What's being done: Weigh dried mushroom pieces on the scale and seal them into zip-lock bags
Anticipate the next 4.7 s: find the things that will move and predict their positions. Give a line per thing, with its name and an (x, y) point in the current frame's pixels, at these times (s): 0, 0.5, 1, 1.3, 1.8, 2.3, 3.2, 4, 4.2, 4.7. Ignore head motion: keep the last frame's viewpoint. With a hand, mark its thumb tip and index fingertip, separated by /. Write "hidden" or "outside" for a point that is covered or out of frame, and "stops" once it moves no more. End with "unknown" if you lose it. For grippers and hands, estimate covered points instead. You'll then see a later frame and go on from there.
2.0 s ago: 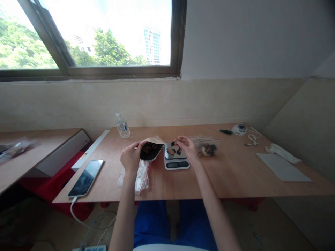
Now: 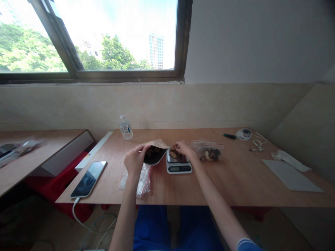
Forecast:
left hand: (148, 146)/(146, 146) (149, 146)/(148, 147) (150, 150)/(149, 150) (150, 150)/(150, 150) (152, 151)/(151, 151) (153, 152)/(152, 152) (153, 153)/(152, 153) (151, 150)/(150, 150) stops
right hand: (176, 148)/(173, 147) (160, 158)/(152, 162) unknown

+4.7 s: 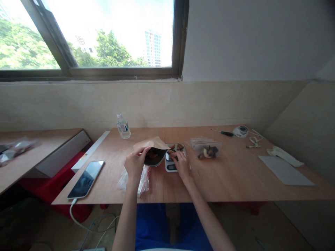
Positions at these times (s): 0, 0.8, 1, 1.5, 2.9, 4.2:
brown kraft paper pouch with red label: (152, 149) (152, 148) (153, 148) (152, 148) (153, 150) (147, 134)
left hand: (148, 148)/(147, 148) (150, 149)/(149, 149) (150, 151)/(149, 151) (151, 153)/(151, 152) (150, 150)/(149, 150) (139, 128)/(132, 123)
right hand: (173, 157)/(172, 157) (157, 164)/(151, 161) (154, 162)/(150, 156) (153, 160)/(150, 157) (197, 161)/(193, 160) (196, 165)/(193, 165)

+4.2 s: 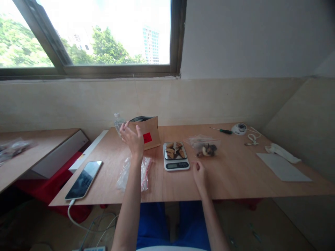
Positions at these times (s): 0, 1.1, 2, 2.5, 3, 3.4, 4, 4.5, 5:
clear zip-lock bag: hidden (165, 157) (161, 152) (158, 157) (161, 158) (163, 159) (163, 162) stops
left hand: (137, 127)/(129, 122) (162, 160)/(164, 157) (156, 154)/(155, 149) (153, 155)/(155, 153) unknown
right hand: (195, 163)/(192, 163) (169, 164)/(168, 158) (180, 154)/(177, 149) (180, 153)/(177, 152) (178, 145)/(173, 144) (168, 158)/(166, 152) (175, 148)/(171, 145) (170, 155)/(169, 149) (173, 154)/(170, 151)

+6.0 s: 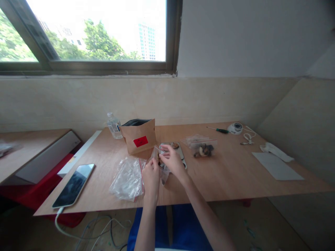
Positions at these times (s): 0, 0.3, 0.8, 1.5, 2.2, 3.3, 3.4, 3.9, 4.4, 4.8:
clear zip-lock bag: (161, 167) (160, 166) (160, 166) (160, 166) (162, 167) (166, 161) (166, 161) (171, 169) stops
portion of dried mushroom pieces: (161, 160) (161, 170) (161, 171) (161, 170) (162, 171) (166, 167) (167, 167) (172, 175) stops
left hand: (155, 159)/(160, 167) (153, 160)/(159, 166) (153, 161)/(159, 163) (153, 160)/(158, 162) (155, 160)/(159, 161) (153, 157)/(154, 152) (154, 157)/(152, 152) (159, 160)/(161, 160) (158, 162)/(160, 161) (157, 163)/(159, 162)
right hand: (161, 154)/(160, 147) (170, 147)/(164, 144) (165, 148)/(163, 147) (173, 146)/(170, 142) (167, 143)/(169, 137) (174, 162)/(169, 157) (178, 161)/(171, 157) (186, 158)/(183, 159) (189, 160)/(187, 160) (191, 161)/(188, 160)

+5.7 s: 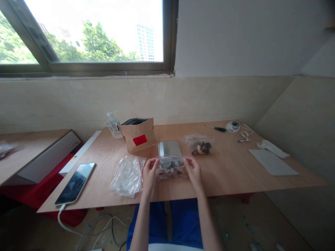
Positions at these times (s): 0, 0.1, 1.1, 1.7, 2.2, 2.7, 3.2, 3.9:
left hand: (158, 160)/(159, 160) (160, 160)/(160, 160) (162, 162)/(163, 161) (162, 163)/(163, 162) (164, 164)/(165, 162) (165, 164)/(165, 163) (167, 166)/(167, 164) (167, 166)/(168, 165)
right hand: (185, 160)/(184, 159) (184, 160)/(183, 159) (180, 161)/(179, 160) (182, 162)/(181, 161) (180, 162)/(180, 160) (180, 162)/(180, 161) (178, 165)/(178, 163) (176, 165)/(177, 166)

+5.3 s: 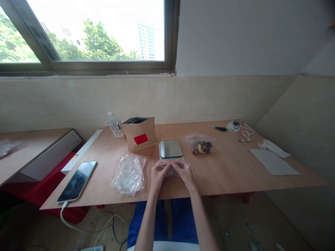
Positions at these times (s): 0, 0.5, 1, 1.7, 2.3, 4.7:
brown kraft paper pouch with red label: (139, 135) (139, 135) (139, 135) (139, 135) (139, 135) (148, 148)
clear zip-lock bag: (171, 169) (171, 168) (170, 168) (170, 168) (171, 169) (205, 153)
portion of dried mushroom pieces: (171, 172) (171, 171) (170, 171) (170, 171) (171, 173) (207, 157)
left hand: (170, 165)/(170, 164) (169, 164)/(170, 162) (169, 164)/(170, 162) (168, 163)/(169, 163) (154, 159)/(162, 167) (146, 157)/(148, 154)
right hand: (173, 163)/(172, 164) (173, 162)/(172, 162) (172, 163)/(171, 163) (173, 161)/(172, 162) (187, 157)/(177, 163) unknown

